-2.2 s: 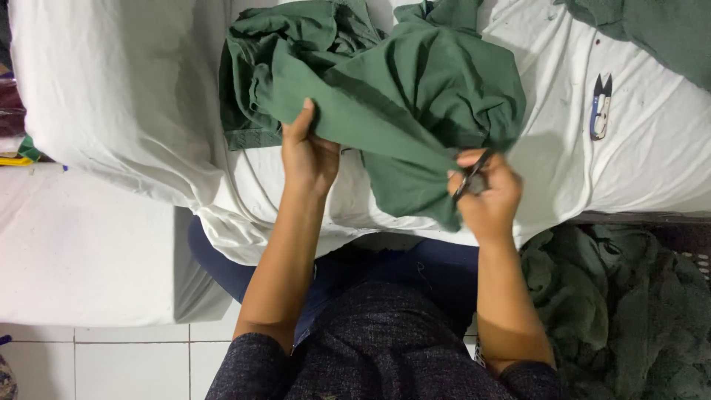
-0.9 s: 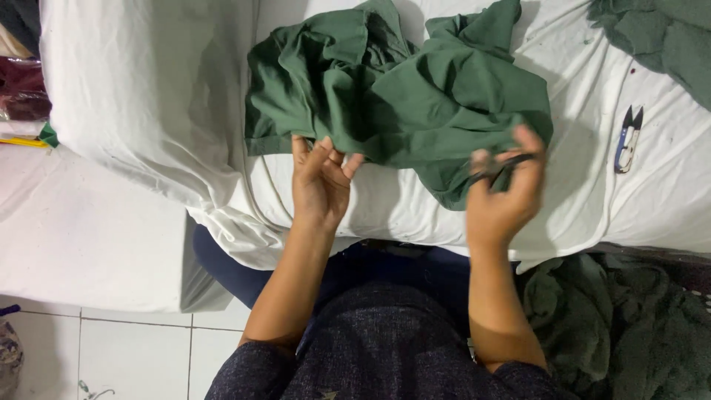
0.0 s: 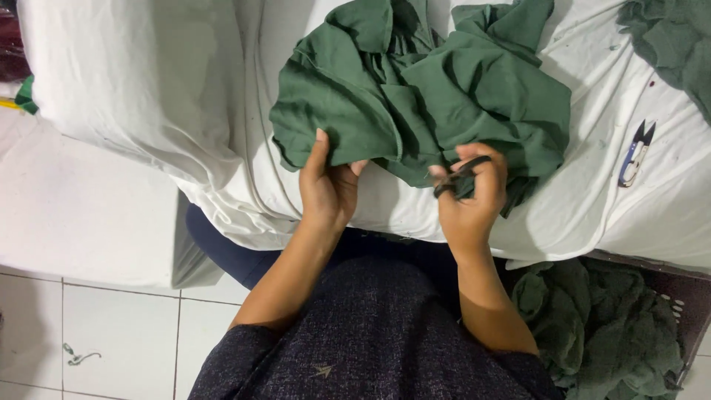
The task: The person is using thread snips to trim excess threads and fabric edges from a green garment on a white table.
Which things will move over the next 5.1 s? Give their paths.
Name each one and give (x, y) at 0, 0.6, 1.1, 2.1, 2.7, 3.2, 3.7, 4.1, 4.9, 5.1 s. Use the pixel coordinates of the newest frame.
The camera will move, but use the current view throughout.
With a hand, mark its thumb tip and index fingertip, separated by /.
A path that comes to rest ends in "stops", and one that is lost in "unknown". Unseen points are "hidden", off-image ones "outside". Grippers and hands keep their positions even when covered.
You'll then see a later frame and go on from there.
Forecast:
green shirt: (422, 94) (424, 97) (425, 92) (430, 96) (435, 94) (438, 95) (439, 98) (439, 99) (415, 112) (413, 109)
black-handled scissors: (455, 177) (454, 127) (429, 152) (427, 175) (428, 171) (424, 178) (419, 181) (397, 135) (422, 163) (448, 147)
left hand: (322, 131)/(332, 122) (334, 164)/(328, 195) (343, 139)/(334, 169) (322, 140)/(324, 122) (360, 173)/(367, 172) (314, 156)/(335, 180) (327, 130)/(329, 127) (320, 140)/(324, 139) (234, 129)/(241, 135) (227, 114)/(236, 119)
right hand: (435, 160)/(455, 171) (427, 127)/(450, 123) (392, 145)/(423, 143) (396, 172)/(425, 162) (386, 174)/(425, 160) (395, 177)/(419, 169) (398, 191)/(417, 173) (389, 141)/(414, 125) (401, 170)/(414, 154) (449, 159)/(472, 137)

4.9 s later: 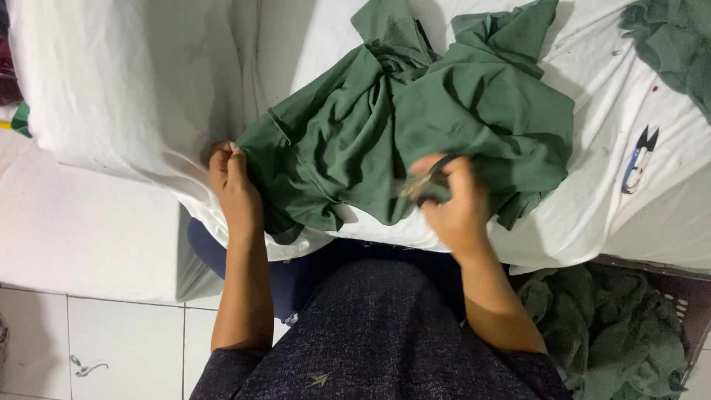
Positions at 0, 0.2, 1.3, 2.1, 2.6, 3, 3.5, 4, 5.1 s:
green shirt: (417, 128) (415, 127) (430, 99) (433, 110) (435, 109) (438, 93) (434, 86) (430, 98) (430, 104)
black-handled scissors: (424, 182) (450, 163) (518, 184) (634, 192) (533, 170) (609, 150) (506, 171) (546, 172) (479, 197)
left hand: (233, 151)/(241, 156) (226, 138)/(235, 141) (322, 119)/(340, 79) (228, 11)/(233, 12) outside outside (412, 128)/(419, 96) (378, 118)/(396, 123) (428, 135)/(427, 121)
right hand: (404, 189)/(417, 175) (452, 174)/(475, 154) (496, 182)/(520, 173) (586, 190)/(613, 181) (525, 176)/(548, 162) (573, 141)/(635, 143) (501, 175)/(525, 168) (524, 165)/(562, 172) (454, 190)/(479, 187)

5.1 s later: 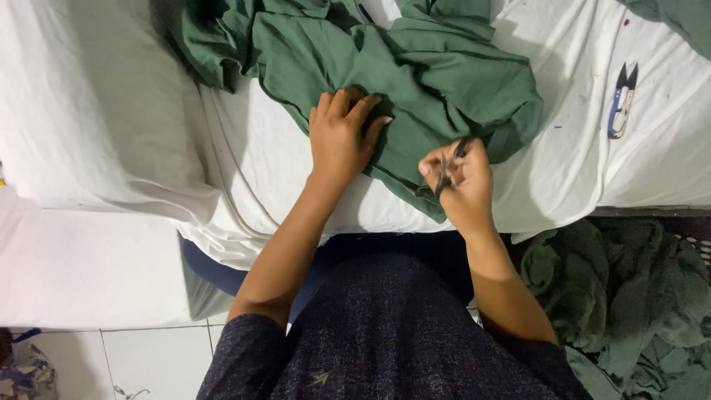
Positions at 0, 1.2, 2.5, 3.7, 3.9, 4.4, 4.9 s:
green shirt: (378, 83) (378, 85) (366, 26) (370, 83) (372, 87) (375, 90) (368, 89)
black-handled scissors: (447, 167) (470, 170) outside (491, 125) (452, 139) (465, 205) (509, 153)
left hand: (384, 114)/(378, 101) (346, 176)/(351, 177) (124, 26)/(126, 49) (356, 107)/(353, 102) (348, 111)/(346, 115) (383, 168)/(380, 158) (342, 150)/(338, 156)
right hand: (421, 164)/(445, 157) (452, 174)/(468, 160) (692, 28)/(692, 14) (470, 124)/(497, 115) (452, 139)/(470, 125) (456, 210)/(462, 198) (482, 147)/(509, 144)

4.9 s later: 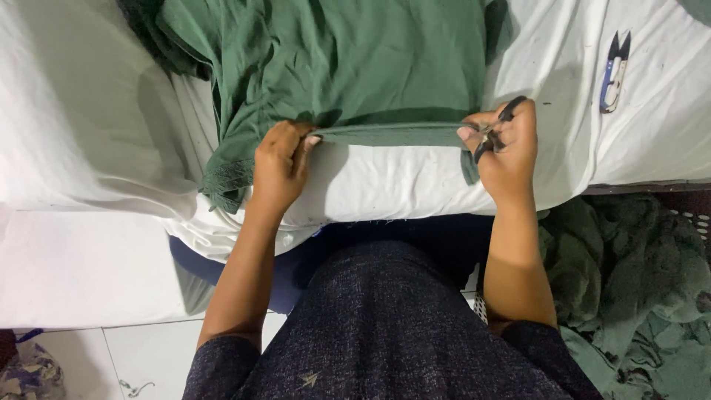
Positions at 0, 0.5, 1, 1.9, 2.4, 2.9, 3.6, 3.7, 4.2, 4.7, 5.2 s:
green shirt: (339, 67) (337, 67) (334, 65) (334, 59) (332, 61) (337, 65) (337, 84) (333, 76) (309, 66) (304, 75) (324, 73)
black-handled scissors: (491, 130) (426, 140) (457, 133) (418, 104) (434, 96) (484, 112) (466, 113) (426, 134) (455, 36) (457, 0) outside
left hand: (316, 134)/(313, 140) (338, 127)/(348, 132) (381, 120)/(381, 124) (348, 107)/(339, 95) (321, 156)/(305, 133) (336, 172)/(349, 179) (361, 199)/(349, 163) (397, 206)/(370, 145) (306, 171)/(304, 152) (175, 176)/(207, 146) (162, 180)/(210, 137)
right hand: (464, 124)/(491, 120) (416, 132)/(425, 125) (424, 125)/(452, 115) (409, 107)/(430, 96) (405, 100)/(431, 90) (456, 113)/(494, 109) (450, 128)/(472, 111) (417, 153)/(432, 130) (424, 65)/(480, 7) outside outside

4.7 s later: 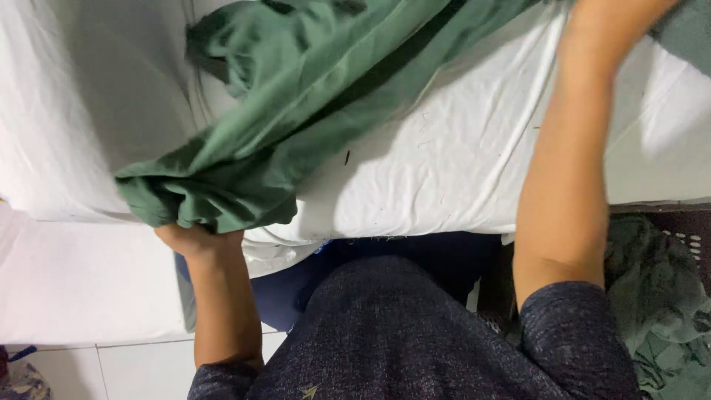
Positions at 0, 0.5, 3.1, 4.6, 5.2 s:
green shirt: (311, 94) (329, 94) (346, 21) (351, 112) (348, 102)
black-handled scissors: (449, 33) (450, 2) (612, 21) (398, 169) (331, 113)
right hand: (508, 9)/outside (460, 23)/outside (569, 11)/outside (396, 167)/(404, 159) (319, 120)/(333, 98)

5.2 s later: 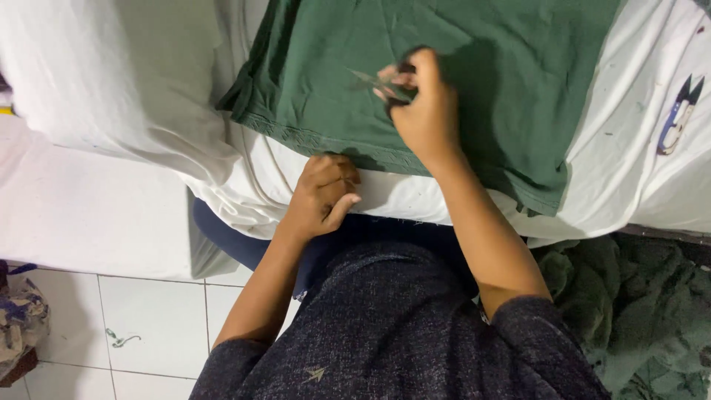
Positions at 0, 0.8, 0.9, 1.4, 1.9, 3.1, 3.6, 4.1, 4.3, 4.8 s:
green shirt: (422, 78) (417, 70) (415, 77) (423, 85) (436, 72) (450, 77) (481, 17) outside (472, 36) (465, 51)
black-handled scissors: (394, 87) (552, 182) (571, 175) (575, 203) (529, 212) outside (674, 53) (688, 119) (694, 144) (544, 122)
left hand: (366, 186)/(355, 190) (371, 172)/(351, 178) (390, 200)/(370, 194) (459, 173)/(461, 168) (442, 191)/(439, 186) outside outside outside (261, 117)/(264, 105) (356, 104)/(363, 87)
right hand: (378, 92)/(402, 69) (513, 167)/(538, 167) (536, 161)/(569, 163) (528, 192)/(557, 200) (520, 193)/(533, 198) (624, 2)/outside unknown

